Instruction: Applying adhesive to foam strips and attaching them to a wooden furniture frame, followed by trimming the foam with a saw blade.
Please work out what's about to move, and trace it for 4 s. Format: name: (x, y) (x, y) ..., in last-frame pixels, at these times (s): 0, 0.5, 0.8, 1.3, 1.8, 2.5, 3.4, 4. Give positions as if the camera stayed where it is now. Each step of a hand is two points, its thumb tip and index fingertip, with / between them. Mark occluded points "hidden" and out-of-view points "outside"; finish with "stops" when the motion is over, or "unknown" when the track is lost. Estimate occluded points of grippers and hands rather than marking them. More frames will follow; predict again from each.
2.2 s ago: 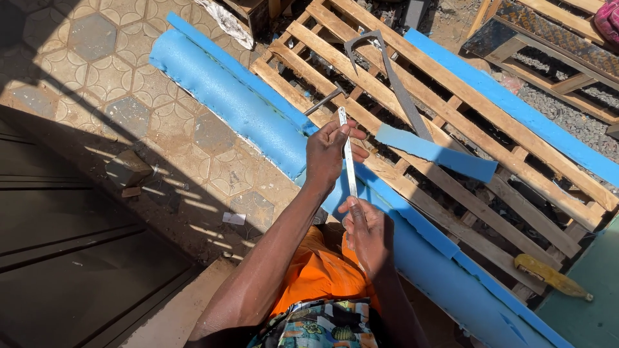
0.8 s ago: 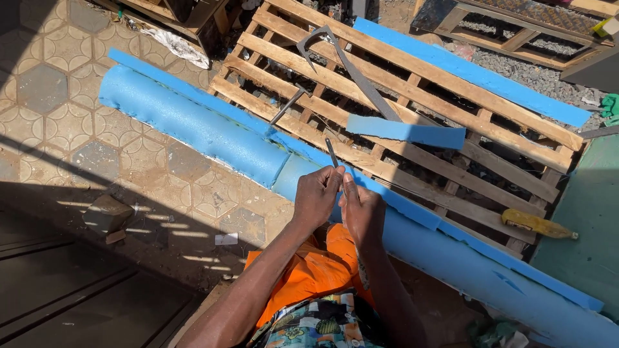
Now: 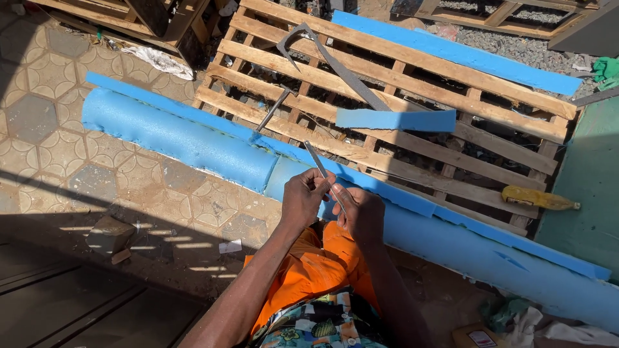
hacksaw blade: (323, 172) (332, 173) (336, 178) (442, 230) (437, 213) (412, 229) (388, 221) (395, 211)
blue foam strip with ragged end: hidden hidden hidden hidden (418, 205) (412, 203) (407, 201) (395, 195)
left hand: (335, 175)/(333, 187) (340, 184)/(334, 201) (334, 165)/(325, 187) (433, 211)/(427, 194) (429, 206)/(426, 202) (428, 204)/(425, 201) (428, 203)/(421, 198) (387, 195)/(387, 190)
right hand: (334, 183)/(332, 207) (344, 195)/(338, 218) (349, 211)/(337, 226) (431, 254)/(415, 253) (427, 238)/(413, 240) (406, 245)/(393, 248) (382, 233)/(370, 235) (382, 233)/(368, 230)

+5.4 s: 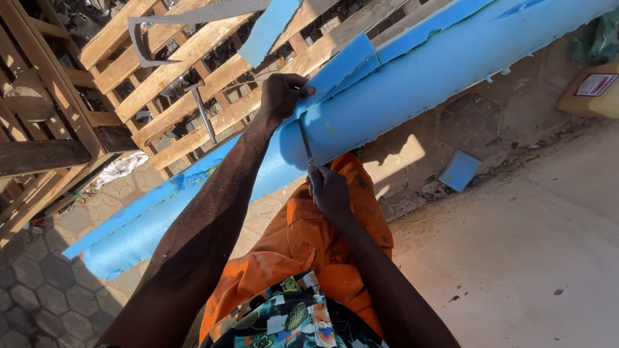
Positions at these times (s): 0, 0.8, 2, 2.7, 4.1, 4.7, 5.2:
hacksaw blade: (306, 143) (290, 121) (255, 181) (245, 184) (216, 169) (203, 180) (210, 206)
blue foam strip with ragged end: (324, 82) (317, 99) (302, 98) (274, 116) (252, 130) (248, 129) (176, 115)
left hand: (316, 85)/(316, 82) (268, 125)/(270, 122) (263, 121)/(261, 118) (217, 145)/(225, 147) (201, 172)/(201, 164) (193, 168)/(198, 161) (158, 153)/(144, 144)
right hand: (313, 168)/(308, 182) (302, 157)/(299, 172) (264, 219)/(263, 232) (253, 214)/(254, 227) (224, 193)/(229, 207) (214, 212)/(219, 226) (227, 232)/(232, 243)

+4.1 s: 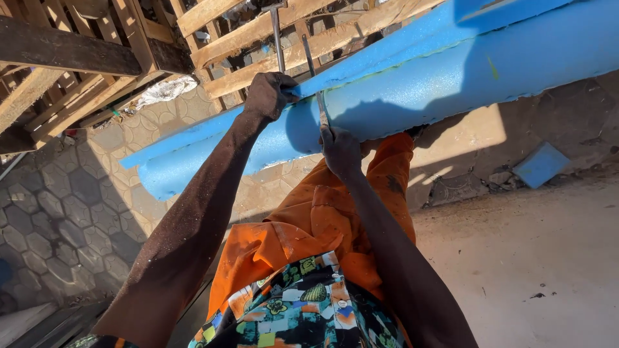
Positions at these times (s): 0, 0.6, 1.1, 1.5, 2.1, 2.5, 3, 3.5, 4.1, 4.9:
hacksaw blade: (319, 97) (306, 106) (307, 138) (297, 103) (276, 111) (264, 140) (253, 143) (250, 159) (238, 163) (219, 168)
blue foam strip with ragged end: (377, 56) (375, 53) (304, 12) (377, 31) stops
straight blue foam strip: hidden hidden hidden (262, 108) (261, 108) (260, 111) (253, 113) (250, 115) (244, 113) (242, 114)
left hand: (300, 97)/(302, 88) (292, 90)/(300, 82) (266, 60)/(255, 43) (276, 110)/(272, 97) (271, 100)/(271, 100) (280, 99)/(274, 98) (279, 93)/(271, 93) (260, 112)/(253, 97) (225, 116)/(232, 117) (225, 109)/(229, 113)
right hand: (323, 128)/(321, 145) (311, 146)/(310, 164) (324, 172)/(322, 186) (311, 142)/(309, 159) (285, 145)/(285, 164) (269, 168)/(267, 185) (259, 168)/(259, 186) (259, 197)/(257, 211) (247, 196)/(248, 212) (225, 189)/(228, 207)

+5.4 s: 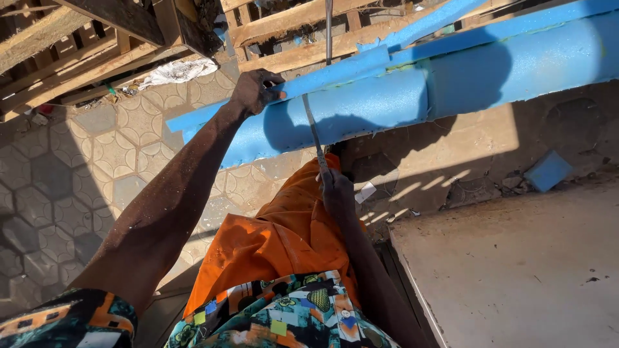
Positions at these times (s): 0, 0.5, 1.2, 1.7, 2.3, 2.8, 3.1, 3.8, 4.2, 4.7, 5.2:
hacksaw blade: (314, 133) (292, 139) (273, 113) (258, 143) (245, 143) (236, 143) (229, 147) (216, 155) (215, 126) (199, 128) (190, 131)
straight blue foam strip: (314, 80) (317, 77) (321, 82) (317, 83) (325, 86) (320, 86) (315, 88) (335, 79) (342, 89) (333, 71) (298, 71)
left hand: (281, 92)/(284, 80) (270, 87)/(282, 89) (275, 82)/(282, 85) (234, 103)/(236, 95) (239, 103)/(235, 102) (241, 102)/(236, 102) (243, 101)/(236, 100) (230, 117)/(225, 101) (206, 118)/(205, 115) (204, 116)/(200, 116) (199, 111)/(194, 118)
right hand: (324, 168)/(316, 180) (299, 181)/(291, 194) (272, 143)/(265, 157) (258, 182)/(248, 193) (245, 179)/(240, 192) (236, 179)/(232, 190) (229, 182)/(226, 193) (221, 197)/(221, 212) (221, 155)/(221, 170) (208, 160)/(208, 177) (197, 162)/(199, 178)

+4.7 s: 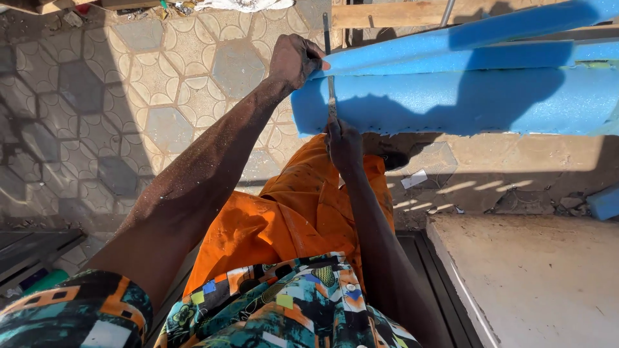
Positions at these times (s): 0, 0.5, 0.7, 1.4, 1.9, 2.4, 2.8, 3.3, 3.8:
hacksaw blade: (331, 82) (317, 83) (308, 120) (296, 103) (369, 110) (590, 157) outside outside outside
straight blue foam strip: (450, 39) (407, 29) (423, 24) (347, 20) outside outside stops
left hand: (330, 66)/(325, 65) (326, 59)/(318, 66) (326, 57)/(318, 57) (307, 43)/(301, 41) outside outside (567, 59)/(546, 60) outside outside
right hand: (331, 123)/(324, 142) (316, 123)/(312, 141) (309, 156)/(306, 173) (296, 128)/(296, 145) (388, 179)/(385, 196) (539, 222)/(513, 221) outside outside outside

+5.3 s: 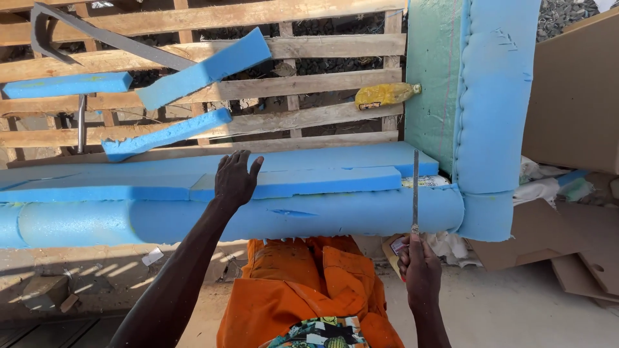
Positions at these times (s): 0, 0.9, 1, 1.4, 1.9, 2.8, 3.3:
hacksaw blade: (416, 191) (408, 185) (407, 180) (406, 201) (399, 211) (356, 216) (345, 197)
thin blue foam sliver: hidden hidden hidden hidden (395, 177) (377, 165) (373, 175)
left hand: (262, 160)/(250, 155) (358, 169)/(353, 164) (373, 167)/(370, 169) (394, 173)/(393, 175) (395, 171)/(395, 174) (394, 148)/(395, 148) (344, 178)/(344, 178)
right hand: (415, 236)/(401, 248) (411, 218)/(394, 222) (411, 212)/(394, 217) (411, 224)/(394, 231) (399, 247)/(385, 257) (347, 256)/(330, 266) (327, 225)/(313, 229)

